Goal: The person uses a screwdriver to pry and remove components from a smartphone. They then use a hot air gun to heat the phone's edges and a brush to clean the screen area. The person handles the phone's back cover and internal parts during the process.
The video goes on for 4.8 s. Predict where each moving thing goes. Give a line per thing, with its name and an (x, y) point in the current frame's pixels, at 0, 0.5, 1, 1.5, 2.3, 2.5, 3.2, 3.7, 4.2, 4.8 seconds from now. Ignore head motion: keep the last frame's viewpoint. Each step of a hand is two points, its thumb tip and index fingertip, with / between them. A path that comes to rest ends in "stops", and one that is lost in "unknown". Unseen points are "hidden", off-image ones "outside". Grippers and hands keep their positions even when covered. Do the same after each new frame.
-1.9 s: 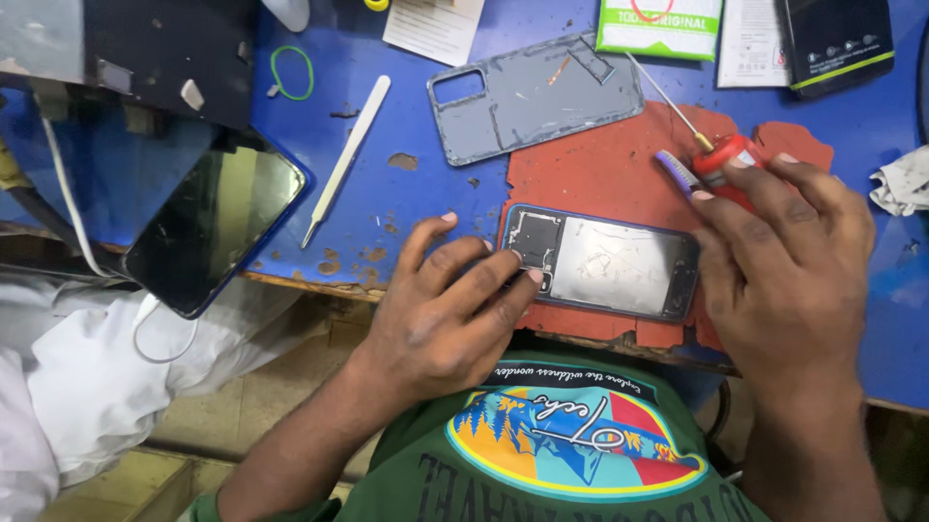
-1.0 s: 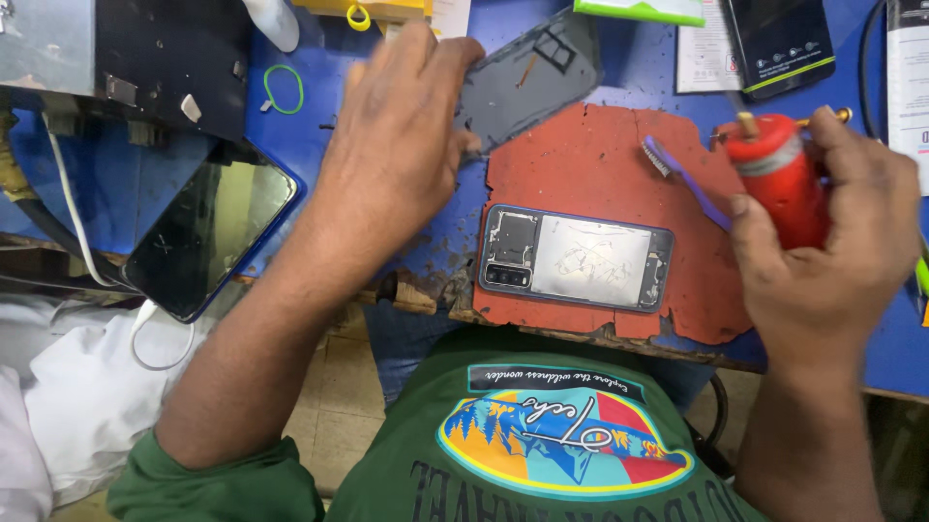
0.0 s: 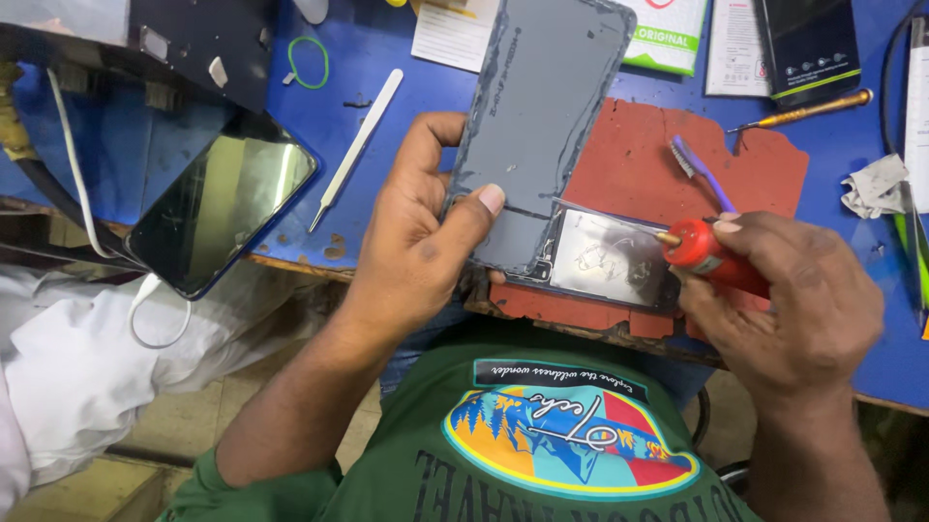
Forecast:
grey phone back cover: (536, 133) (526, 141) (519, 136) (502, 124) (492, 120) (468, 115) (419, 133) (411, 132) (405, 129) (397, 127)
red rotary glue remover tool: (718, 257) (686, 277) (687, 275) (664, 292) (661, 299) (659, 302) (689, 287) (666, 291) (651, 294) (638, 302)
left hand: (494, 188)/(492, 141) (489, 192)/(480, 142) (487, 194)/(473, 140) (480, 187)/(464, 133) (475, 181)/(453, 120) (473, 176)/(461, 127) (478, 177)/(480, 138) (467, 176)/(476, 132) (461, 173)/(465, 121) (450, 167)/(459, 121)
right hand: (688, 257)/(730, 230) (671, 278)/(700, 249) (672, 271)/(707, 251) (652, 293)/(679, 264) (638, 300)/(676, 272) (640, 306)/(683, 272) (671, 287)/(709, 270) (648, 291)/(690, 269) (638, 298)/(671, 272) (622, 308)/(654, 280)

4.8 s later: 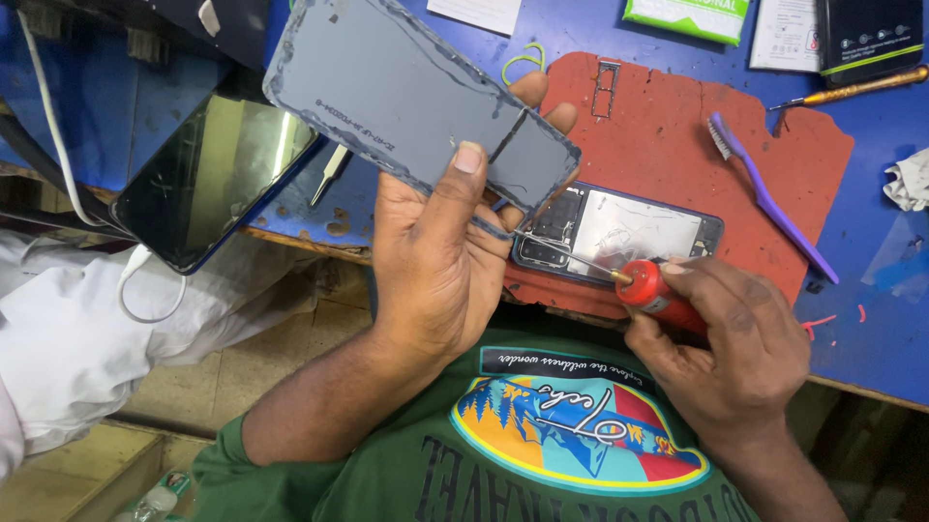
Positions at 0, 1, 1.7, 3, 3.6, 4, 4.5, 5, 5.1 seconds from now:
grey phone back cover: (418, 101) (594, 174) (546, 166) (541, 174) (537, 173) stops
red rotary glue remover tool: (660, 296) (723, 253) (777, 262) (739, 268) (742, 267) (732, 272) (721, 278) (712, 282) (711, 281)
left hand: (471, 147)/(481, 97) (422, 197)/(508, 132) (494, 232)/(514, 161) (490, 234)/(511, 170) (487, 234)/(510, 167) (486, 233)/(511, 169) (486, 231)/(508, 167) stops
right hand: (642, 301)/(681, 275) (708, 294)/(710, 209) (739, 257)/(813, 228) (703, 266)/(762, 237) (716, 263)/(767, 235) (710, 269)/(756, 239) (696, 274)/(744, 246) (679, 278)/(733, 250) (678, 279)/(730, 251)

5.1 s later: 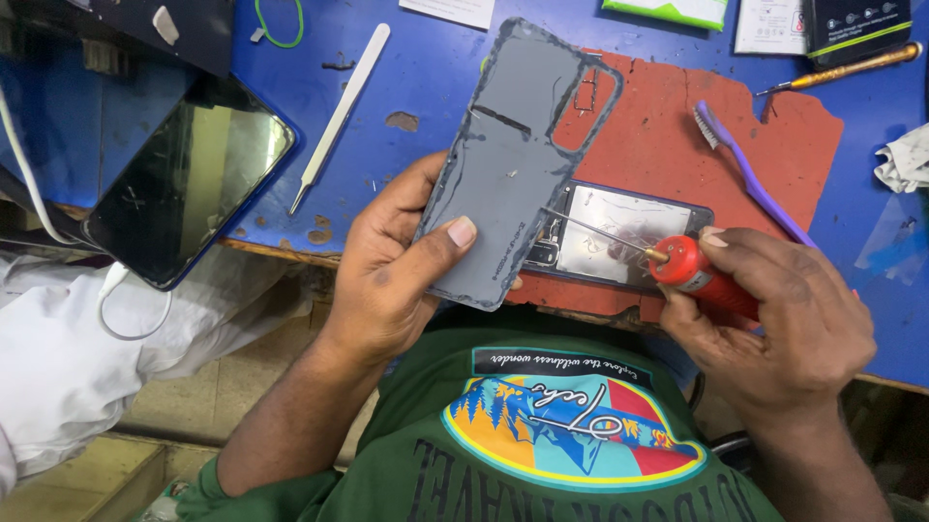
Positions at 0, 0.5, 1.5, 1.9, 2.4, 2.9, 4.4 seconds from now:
grey phone back cover: (514, 165) (512, 159) (494, 146) (486, 137) (482, 120) (427, 128) (409, 157)
red rotary glue remover tool: (701, 276) (685, 285) (655, 303) (647, 311) (659, 310) (711, 307) (679, 310)
left hand: (465, 227)/(487, 160) (461, 223)/(483, 154) (455, 199)/(469, 126) (449, 195)/(462, 123) (404, 163)/(443, 92) (387, 197)/(445, 75) (464, 276)/(407, 70)
right hand: (668, 274)/(719, 245) (651, 285)/(700, 251) (633, 303)/(668, 274) (626, 313)/(658, 281) (636, 315)/(680, 278) (663, 306)/(734, 279) (649, 316)/(700, 279)

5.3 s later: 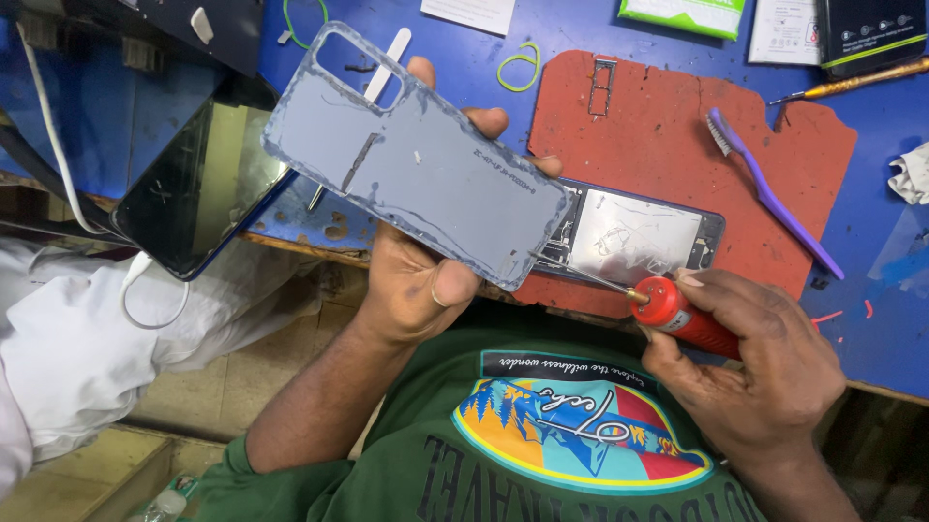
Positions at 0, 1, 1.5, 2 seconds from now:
grey phone back cover: (418, 160) (418, 154) (414, 155) (401, 167)
red rotary glue remover tool: (682, 315) (673, 317) (665, 321) (659, 325)
left hand: (470, 273)/(415, 75) (469, 274)/(412, 86) (466, 273)/(406, 85) (471, 283)/(395, 84)
right hand: (648, 319)/(699, 283) (641, 325)/(691, 288) (636, 327)/(681, 290) (627, 334)/(674, 295)

